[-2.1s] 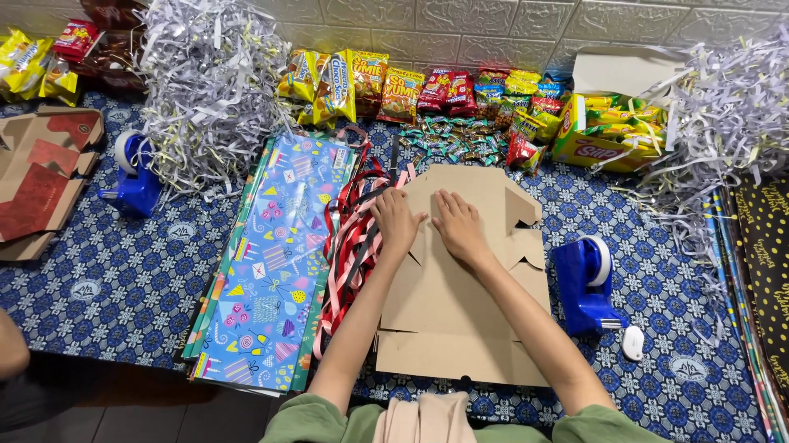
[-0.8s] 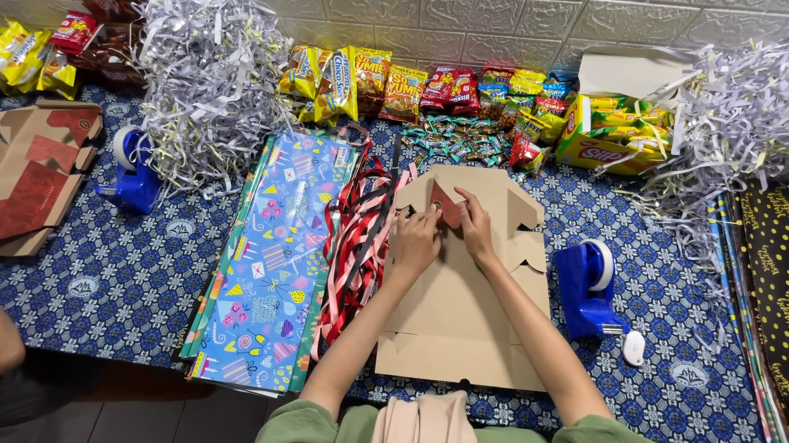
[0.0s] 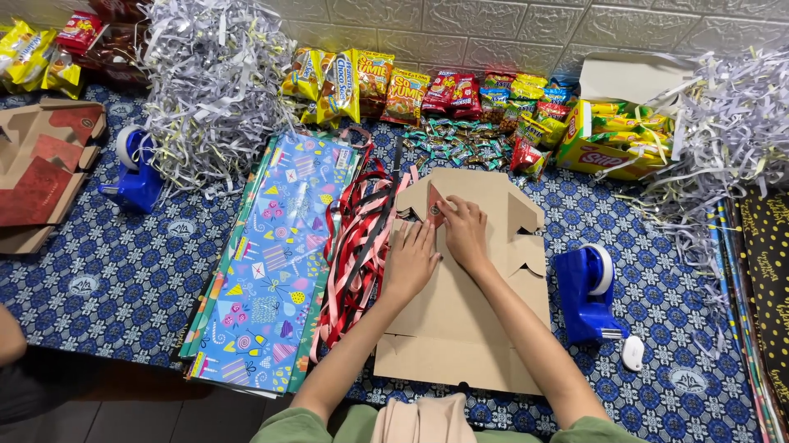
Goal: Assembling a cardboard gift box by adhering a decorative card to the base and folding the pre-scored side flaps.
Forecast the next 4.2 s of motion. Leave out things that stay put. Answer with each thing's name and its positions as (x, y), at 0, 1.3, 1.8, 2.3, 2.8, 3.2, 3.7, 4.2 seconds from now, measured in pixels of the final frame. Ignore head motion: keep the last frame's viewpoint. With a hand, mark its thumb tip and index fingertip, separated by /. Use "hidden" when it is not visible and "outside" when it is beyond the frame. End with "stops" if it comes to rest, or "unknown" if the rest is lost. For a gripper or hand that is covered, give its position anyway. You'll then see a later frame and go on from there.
right hand: (446, 221)/(438, 207) (441, 221)/(430, 198) (435, 211)/(427, 189) (438, 212)/(426, 197) (430, 226)/(425, 212) (429, 234)/(424, 218) (435, 239)/(424, 227) (435, 244)/(430, 242)

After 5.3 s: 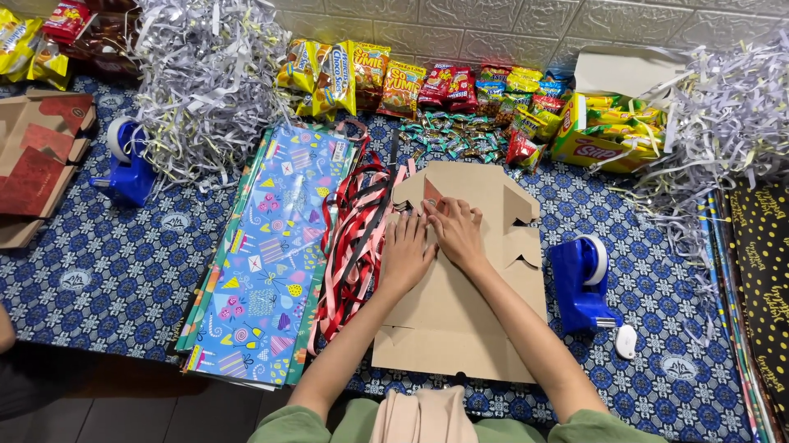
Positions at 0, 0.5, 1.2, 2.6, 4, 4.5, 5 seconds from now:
left hand: (436, 245)/(425, 215) (435, 245)/(424, 214) (436, 243)/(420, 212) (437, 243)/(424, 211) (441, 254)/(447, 230) (456, 195)/(459, 181) (448, 189)/(453, 184)
right hand: (430, 217)/(424, 205) (426, 206)/(424, 196) (464, 178)/(456, 163) (504, 189)/(510, 169) (495, 190)/(490, 182) (489, 198)/(490, 190) (489, 196)/(489, 189)

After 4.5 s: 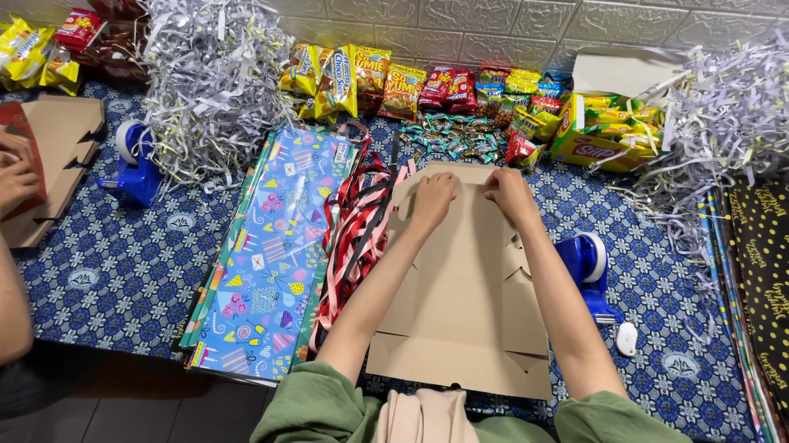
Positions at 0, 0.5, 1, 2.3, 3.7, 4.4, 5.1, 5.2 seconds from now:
left hand: (454, 194)/(457, 180) (447, 189)/(451, 183) (450, 193)/(450, 184) (446, 192)/(449, 197) (443, 214)/(450, 193) (436, 217)/(440, 193) (435, 216)/(432, 190) (434, 215)/(432, 190)

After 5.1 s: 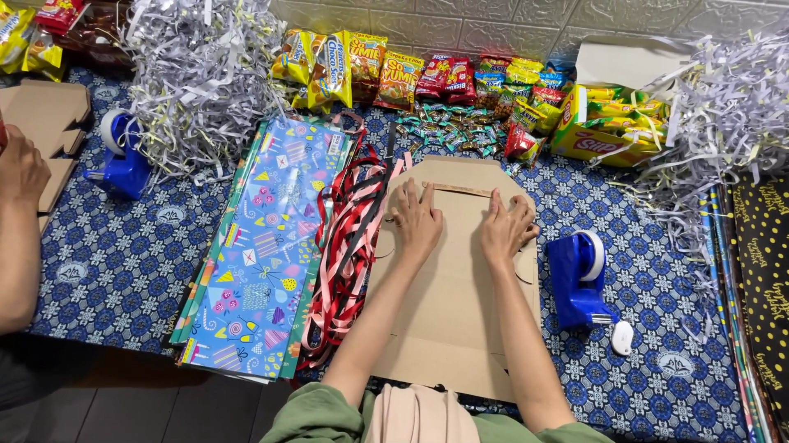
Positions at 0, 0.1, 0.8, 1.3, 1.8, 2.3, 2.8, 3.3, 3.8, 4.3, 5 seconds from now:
brown cardboard gift box blank with red and gold printed side: (454, 281) (454, 281) (455, 279) (455, 281) (456, 282) (450, 282) (449, 286) (458, 261) (457, 250) (455, 263) (452, 281)
left hand: (431, 212)/(429, 185) (431, 211)/(429, 185) (432, 211)/(428, 184) (460, 215)/(458, 192) (451, 217)/(457, 190) (454, 238)/(458, 240) (452, 330)/(447, 299) (461, 300)/(455, 265) (459, 277)/(454, 247) (458, 279)/(454, 249) (441, 275)/(439, 252)
right hand: (495, 203)/(494, 194) (496, 204)/(495, 194) (482, 205)/(500, 192) (482, 216)/(463, 195) (465, 199)/(471, 185) (471, 204)/(472, 188) (472, 202)/(473, 188) (499, 156)/(492, 147) (486, 184)/(487, 166) (472, 216)/(464, 204) (444, 331)/(439, 290)

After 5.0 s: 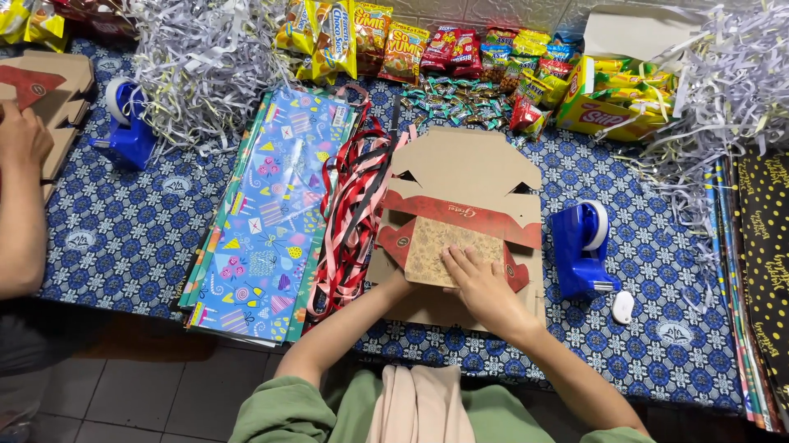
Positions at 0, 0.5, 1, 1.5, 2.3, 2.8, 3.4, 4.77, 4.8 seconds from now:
left hand: (444, 242)/(443, 220) (421, 244)/(425, 225) (392, 241)/(401, 225) (438, 233)/(435, 208) (464, 239)/(466, 210) (461, 239)/(466, 210) (457, 237)/(465, 208) (442, 228)/(446, 209) (441, 228)/(446, 209)
right hand: (448, 291)/(443, 253) (446, 304)/(444, 264) (445, 307)/(442, 267) (441, 310)/(441, 271) (470, 249)/(466, 244) (463, 235)/(472, 209) (456, 231)/(472, 210) (469, 224)/(473, 211) (469, 224)/(473, 211)

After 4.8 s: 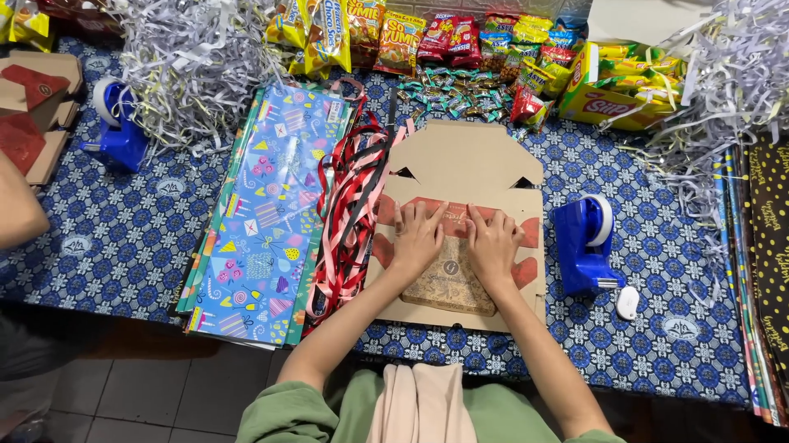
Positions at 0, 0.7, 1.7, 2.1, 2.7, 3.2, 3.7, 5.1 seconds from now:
left hand: (440, 227)/(444, 207) (441, 228)/(441, 205) (436, 229)/(438, 204) (438, 228)/(436, 206) (433, 228)/(418, 202) (437, 235)/(437, 206) stops
right hand: (468, 222)/(472, 208) (456, 225)/(466, 206) (481, 218)/(478, 208) (473, 226)/(485, 211) (478, 227)/(496, 213) (473, 240)/(447, 214) (468, 237)/(451, 207) (508, 233)/(493, 214)

